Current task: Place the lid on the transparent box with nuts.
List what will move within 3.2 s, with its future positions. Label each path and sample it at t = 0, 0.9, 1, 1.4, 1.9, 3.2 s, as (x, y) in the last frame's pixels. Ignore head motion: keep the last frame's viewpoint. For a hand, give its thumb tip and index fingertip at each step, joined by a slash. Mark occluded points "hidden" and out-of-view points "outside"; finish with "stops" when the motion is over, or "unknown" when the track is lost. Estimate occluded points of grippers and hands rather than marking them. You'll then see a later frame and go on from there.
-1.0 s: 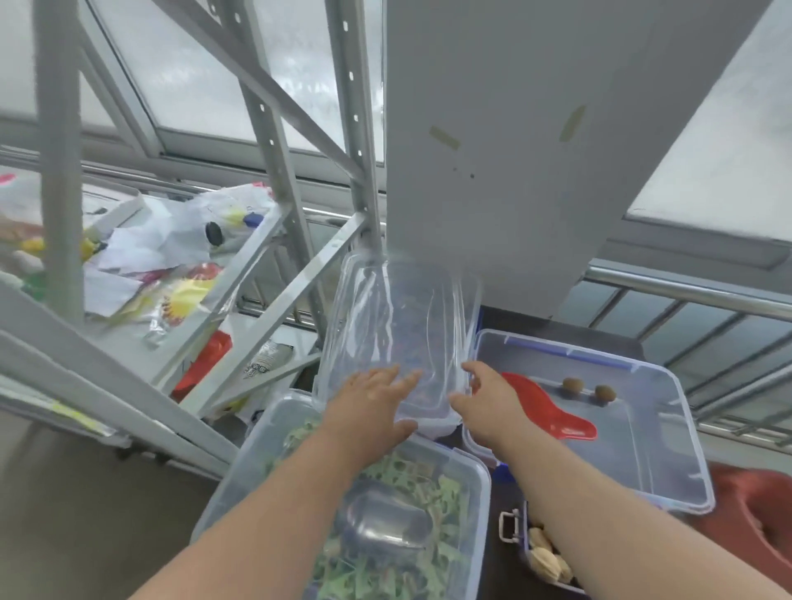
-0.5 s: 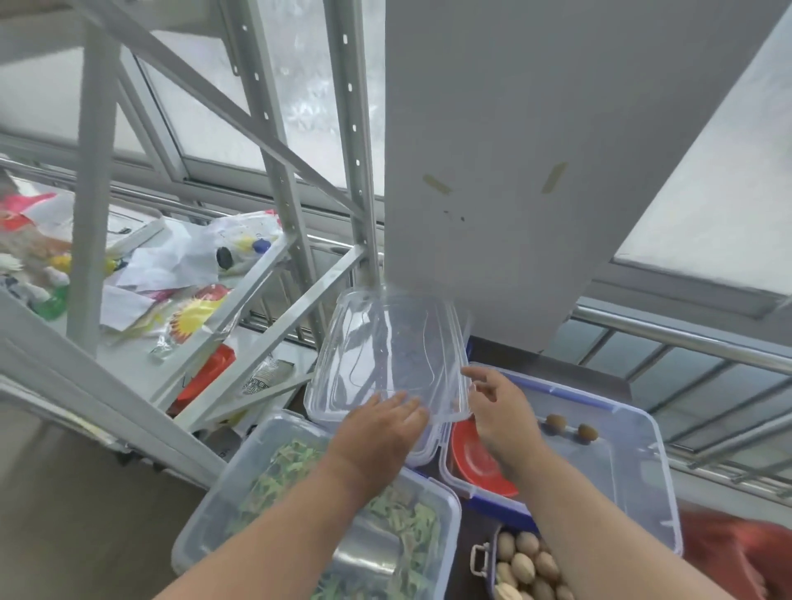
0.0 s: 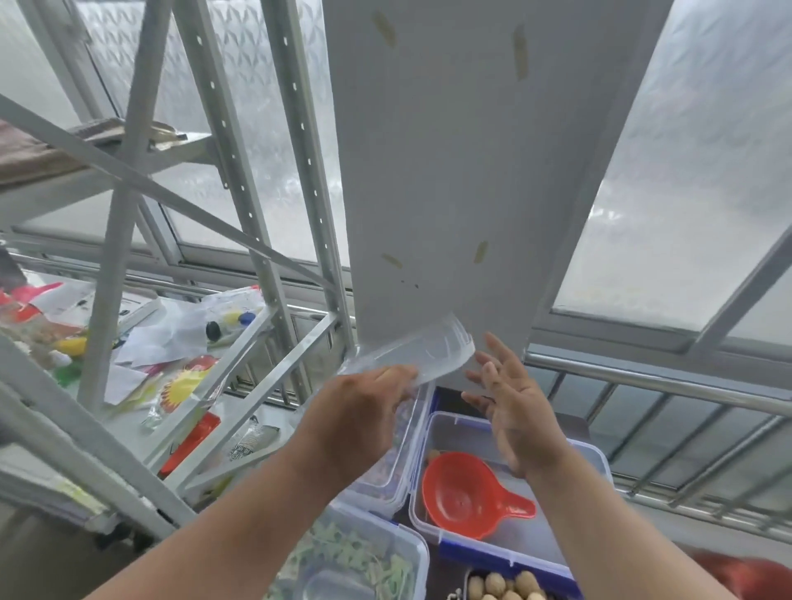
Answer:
clear plastic box lid: (408, 354) (494, 340) (513, 339) (555, 372) (541, 458) (519, 484)
left hand: (392, 395)/(414, 374) (483, 296)/(464, 209) (466, 281)/(441, 203) (467, 285)/(413, 230) (452, 429)/(434, 388) (442, 460)/(434, 436)
right hand: (484, 368)/(484, 337) (592, 320)/(634, 261) (631, 324)/(712, 264) (720, 375)/(730, 345) (644, 470)/(649, 461) (598, 512)/(620, 493)

